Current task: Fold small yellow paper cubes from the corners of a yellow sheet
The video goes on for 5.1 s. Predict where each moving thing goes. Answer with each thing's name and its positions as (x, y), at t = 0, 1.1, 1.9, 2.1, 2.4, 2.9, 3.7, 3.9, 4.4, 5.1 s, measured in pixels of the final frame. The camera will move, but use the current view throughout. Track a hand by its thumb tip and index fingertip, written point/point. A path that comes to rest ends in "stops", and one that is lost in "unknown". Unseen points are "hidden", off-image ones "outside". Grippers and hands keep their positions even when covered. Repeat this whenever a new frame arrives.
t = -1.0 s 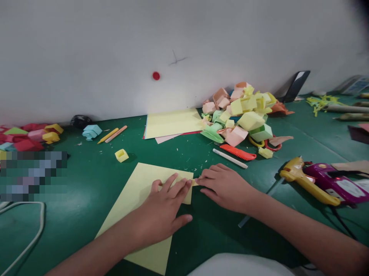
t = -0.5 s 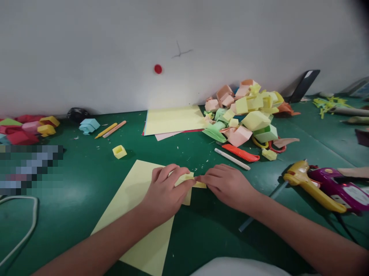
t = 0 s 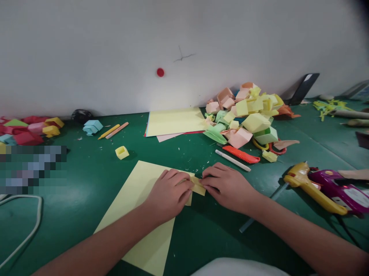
left hand: (189, 189)/(195, 186) (199, 207)/(198, 197) (193, 194)/(197, 196) (191, 193)/(193, 195) (188, 188)/(188, 193) (186, 187)/(189, 185) (189, 191)/(193, 190) (190, 192)/(193, 191) (190, 195)/(191, 196) (186, 199)/(192, 200)
right hand: (206, 184)/(202, 187) (210, 196)/(206, 196) (207, 194)/(203, 195) (206, 188)/(203, 192) (204, 184)/(206, 189) (205, 181)/(205, 183) (209, 180)/(212, 184) (208, 179)/(213, 183) (209, 179)/(211, 183) (205, 192)/(202, 194)

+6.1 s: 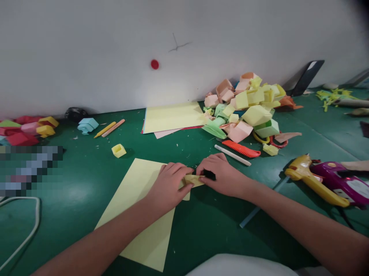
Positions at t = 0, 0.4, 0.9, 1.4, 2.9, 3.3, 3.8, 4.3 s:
left hand: (190, 182)/(193, 173) (191, 181)/(192, 174) (188, 180)/(191, 181) (192, 189)/(196, 186) (187, 184)/(194, 177) (190, 191)/(192, 192) (187, 187)/(193, 179) (187, 182)/(190, 172)
right hand: (202, 178)/(200, 176) (202, 176)/(202, 178) (204, 178)/(205, 184) (211, 183)/(203, 192) (204, 179)/(194, 176) (205, 175)/(198, 177) (207, 181)/(198, 183) (204, 182)/(202, 186)

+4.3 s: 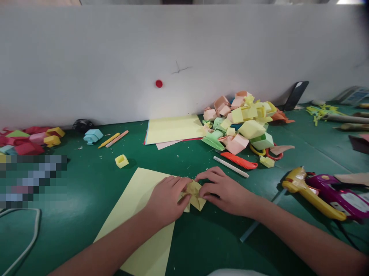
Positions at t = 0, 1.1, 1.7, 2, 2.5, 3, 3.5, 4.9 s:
left hand: (188, 194)/(191, 183) (187, 197)/(192, 191) (191, 194)/(191, 194) (190, 190)/(192, 189) (189, 192)/(192, 191) (183, 200)/(191, 196) (185, 192)/(185, 195) (182, 192)/(182, 194)
right hand: (205, 194)/(203, 198) (212, 206)/(208, 204) (203, 195)/(202, 197) (205, 188)/(206, 192) (207, 188)/(204, 191) (218, 195)/(204, 198) (206, 192)/(205, 192) (207, 195)/(207, 191)

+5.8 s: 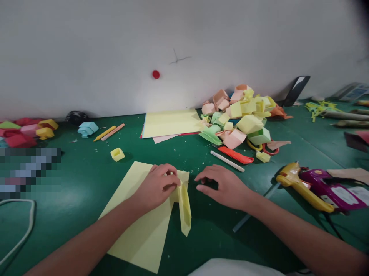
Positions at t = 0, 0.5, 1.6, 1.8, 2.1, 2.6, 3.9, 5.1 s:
small folded yellow paper piece: (184, 205) (196, 192) (206, 183) (204, 184) (205, 189) (203, 187) (207, 180) (205, 190)
left hand: (174, 182)/(179, 186) (178, 177)/(182, 175) (197, 165)/(195, 172) (198, 165)/(194, 173) (201, 174)/(196, 180) (197, 173)/(199, 169) (201, 171)/(200, 171) (198, 177)/(196, 180)
right hand: (198, 188)/(196, 183) (199, 185)/(197, 186) (204, 172)/(203, 174) (204, 174)/(203, 174) (203, 177)/(202, 169) (204, 178)/(202, 178) (209, 171)/(217, 174) (208, 180)/(205, 181)

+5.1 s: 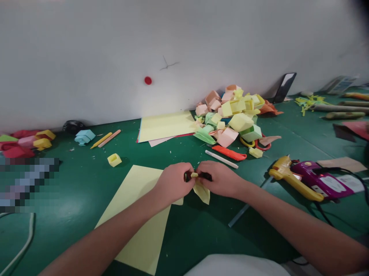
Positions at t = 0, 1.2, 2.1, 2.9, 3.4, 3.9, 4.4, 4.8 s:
small folded yellow paper piece: (201, 189) (194, 189) (193, 188) (194, 192) (192, 192) (194, 195) (194, 189) (196, 183)
left hand: (193, 177)/(191, 179) (190, 176)/(191, 180) (193, 177)/(191, 179) (191, 182)/(187, 183) (191, 181)/(191, 177) (189, 182)/(188, 185) (191, 176)/(190, 180) (191, 171)/(197, 168)
right hand: (203, 179)/(200, 180) (198, 179)/(194, 173) (201, 178)/(196, 178) (199, 182)/(195, 181) (198, 180)/(197, 181) (198, 183)/(196, 183) (195, 176)/(194, 175) (194, 172)/(192, 167)

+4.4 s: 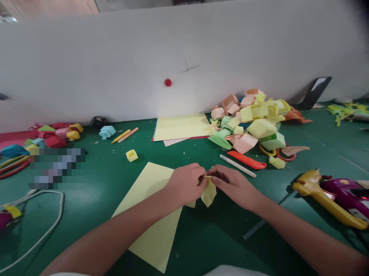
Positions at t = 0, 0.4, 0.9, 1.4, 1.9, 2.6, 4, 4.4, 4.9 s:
small folded yellow paper piece: (208, 192) (212, 186) (213, 191) (213, 190) (217, 191) (222, 184) (213, 170) (208, 173) (206, 175)
left hand: (206, 178)/(204, 182) (207, 173)/(213, 171) (209, 174)/(212, 178) (210, 176)/(208, 181) (209, 176)/(216, 178) (212, 186)/(212, 179) (212, 171)/(208, 177) (203, 168)/(197, 177) (203, 162)/(195, 173)
right hand: (211, 178)/(209, 178) (211, 174)/(208, 169) (212, 175)/(206, 170) (213, 178)/(205, 166) (216, 178)/(206, 166) (215, 166)/(205, 172) (218, 170)/(214, 171) (215, 171)/(211, 171) (214, 175)/(209, 174)

